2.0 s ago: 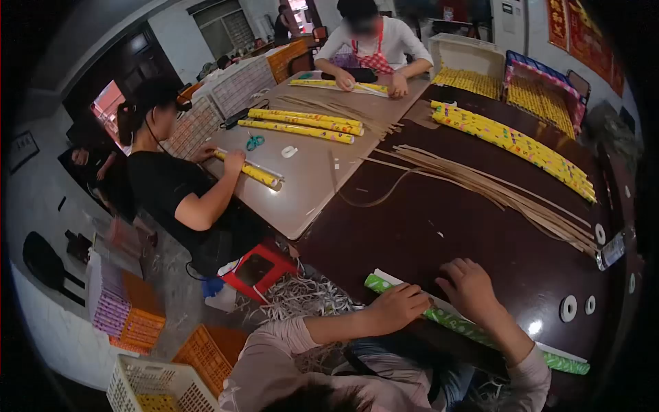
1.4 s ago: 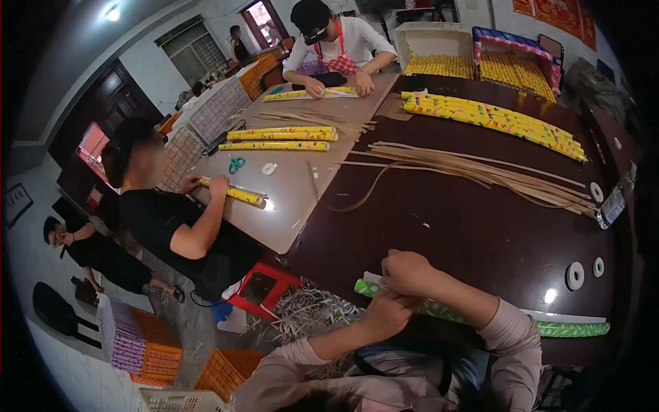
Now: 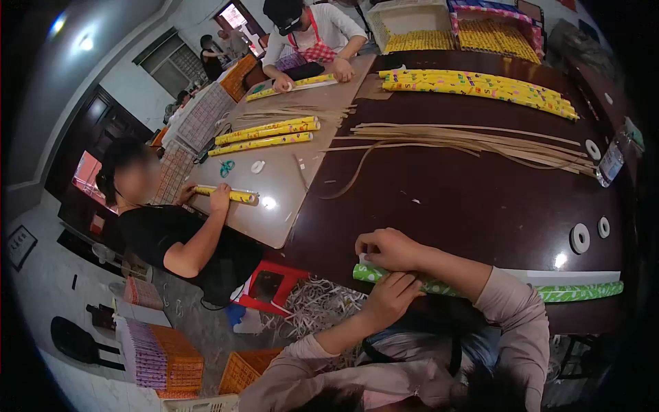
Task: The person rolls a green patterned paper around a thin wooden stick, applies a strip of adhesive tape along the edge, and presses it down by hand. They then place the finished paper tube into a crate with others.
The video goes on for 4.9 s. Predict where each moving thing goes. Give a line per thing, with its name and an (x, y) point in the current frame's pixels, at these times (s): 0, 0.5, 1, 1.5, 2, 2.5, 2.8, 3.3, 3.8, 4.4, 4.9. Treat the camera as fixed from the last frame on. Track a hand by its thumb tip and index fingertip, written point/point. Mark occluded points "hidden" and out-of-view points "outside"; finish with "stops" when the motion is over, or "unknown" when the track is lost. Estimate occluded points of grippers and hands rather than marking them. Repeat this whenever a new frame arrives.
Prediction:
left hand: (419, 294)/(420, 280) (400, 286)/(395, 270) (359, 260)/(349, 243) (359, 261)/(343, 239) (359, 263)/(338, 237) (357, 262)/(337, 237) (358, 261)/(338, 236) (360, 262)/(334, 237) stops
right hand: (367, 261)/(361, 254) (371, 259)/(366, 255) (366, 260)/(363, 251) (370, 262)/(370, 256) stops

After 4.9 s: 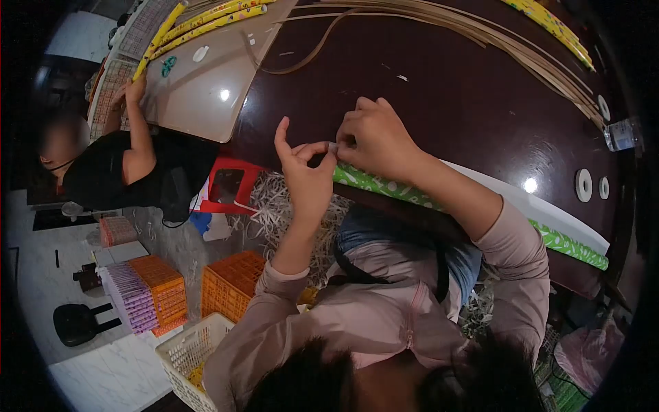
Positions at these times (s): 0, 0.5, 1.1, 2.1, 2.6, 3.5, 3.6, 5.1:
green patterned paper roll: (476, 214) (477, 215) (479, 212) (473, 212) (464, 208) (501, 219) (506, 222) (519, 227)
white tape backing strip: hidden hidden (339, 128) (363, 135) (382, 129) (612, 188) hidden hidden
left hand: (333, 153)/(286, 120) (335, 152)/(290, 120) (331, 156)/(310, 119) (327, 136)/(327, 106) (309, 124)/(306, 106) (432, 209)/(445, 186) (433, 210)/(446, 188) (427, 209)/(443, 186)
right hand: (341, 154)/(346, 145) (338, 147)/(342, 141) (344, 127)/(348, 126) (361, 112)/(367, 115) (378, 94)/(385, 100) (619, 144)/(614, 137) unknown

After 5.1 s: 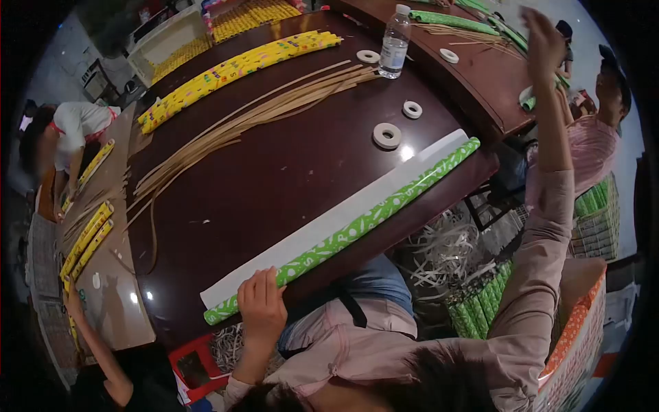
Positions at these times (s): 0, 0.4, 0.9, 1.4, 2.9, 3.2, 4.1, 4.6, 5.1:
green patterned paper roll: (355, 229) (351, 235) (349, 236) (336, 242) (301, 267) (293, 274) stops
thin brown strip: hidden hidden hidden (411, 27) (262, 273) (259, 278) (274, 281) (271, 281) (227, 314)
left hand: (279, 289)/(271, 269) (281, 288)/(272, 269) (279, 289)/(272, 269) (279, 289)/(271, 269) (269, 301)/(255, 285) (243, 314)/(221, 300) (244, 313)/(223, 302) (243, 311)/(222, 300) (238, 313)/(220, 300)
right hand: (529, 17)/(526, 12) (343, 70)/(352, 72) (359, 65)/(360, 69) outside (204, 288)/(207, 288) (213, 297)/(213, 294) (216, 291)/(219, 289) (217, 287)/(218, 283) (209, 309)/(211, 303)

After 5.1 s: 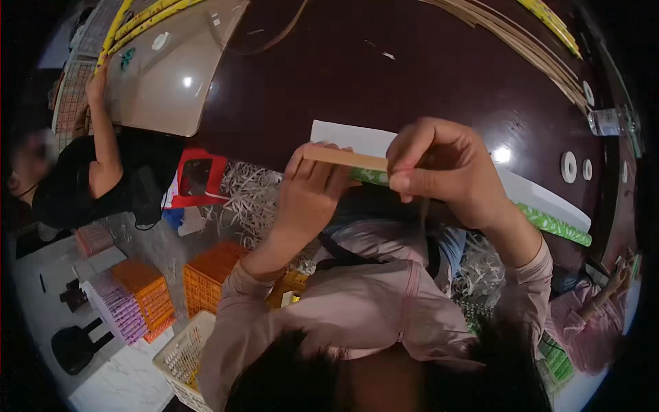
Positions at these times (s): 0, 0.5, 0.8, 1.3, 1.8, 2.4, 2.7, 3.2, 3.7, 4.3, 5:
green patterned paper roll: (453, 192) (458, 192) (446, 193) (433, 186) (431, 187) (433, 188) (433, 190) (431, 189) (435, 190) (449, 192) (469, 198)
thin brown strip: (424, 211) (439, 232) (456, 209) (422, 181) (424, 185) (427, 190) (428, 192) (429, 196) (429, 191) (452, 162) (477, 171)
right hand: (395, 178)/(401, 172) (400, 205)/(408, 193) (368, 143)/(364, 137) (348, 134)/(352, 132) (348, 134)/(354, 132) (352, 134)/(353, 135) (351, 135)/(353, 134) (349, 137)/(351, 135) (357, 144)/(363, 136) (510, 182)/(507, 187) (516, 183)/(521, 190)

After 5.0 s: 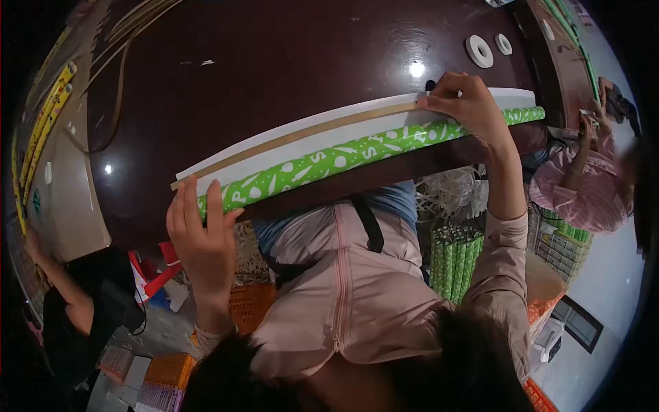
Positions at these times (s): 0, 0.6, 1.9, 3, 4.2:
green patterned paper roll: (371, 147) (370, 147) (352, 154) (357, 150) (436, 134)
thin brown strip: (360, 116) (360, 116) (342, 121) (346, 117) (430, 106)
left hand: (232, 210)/(213, 184) (232, 210)/(213, 184) (236, 196)/(214, 171) (425, 145)/(397, 116) (408, 149)/(411, 125)
right hand: (419, 101)/(431, 103) (416, 101)/(427, 102) (416, 101)/(436, 99) (415, 102)/(435, 102) (521, 113)/(523, 111)

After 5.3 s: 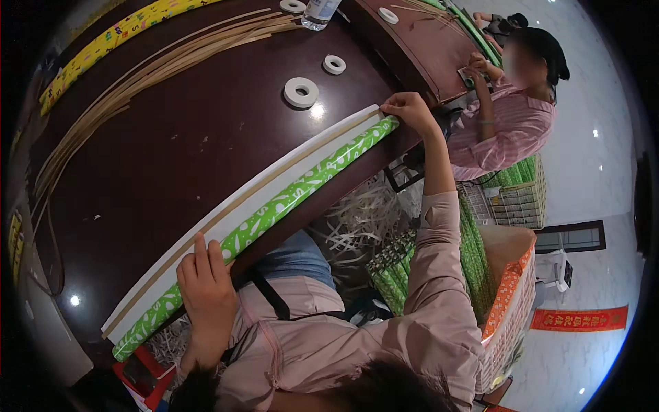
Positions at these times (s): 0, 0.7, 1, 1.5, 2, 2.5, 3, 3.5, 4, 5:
green patterned paper roll: (268, 215) (267, 215) (267, 215) (256, 223) (259, 222) (252, 227) (190, 277) (180, 275) (179, 267) (216, 258)
thin brown strip: (250, 193) (249, 192) (249, 192) (238, 200) (243, 197) (235, 204) (173, 266) (169, 266) (203, 235) (202, 240)
left hand: (222, 265)/(211, 243) (222, 266)/(211, 241) (223, 265)/(211, 242) (223, 261)/(210, 241) (223, 263)/(212, 241) (223, 264)/(211, 243) (221, 267)/(206, 252) (216, 268)/(200, 244) (187, 271)/(179, 254) (189, 280)/(185, 258)
right hand: (382, 107)/(385, 109) (376, 108)/(382, 107) (378, 109)/(388, 104) (378, 104)/(381, 96) (320, 170)/(323, 147) (389, 104)/(386, 105) (269, 244)/(254, 219) (253, 231)/(247, 202) (256, 213)/(249, 201) (238, 247)/(232, 214)

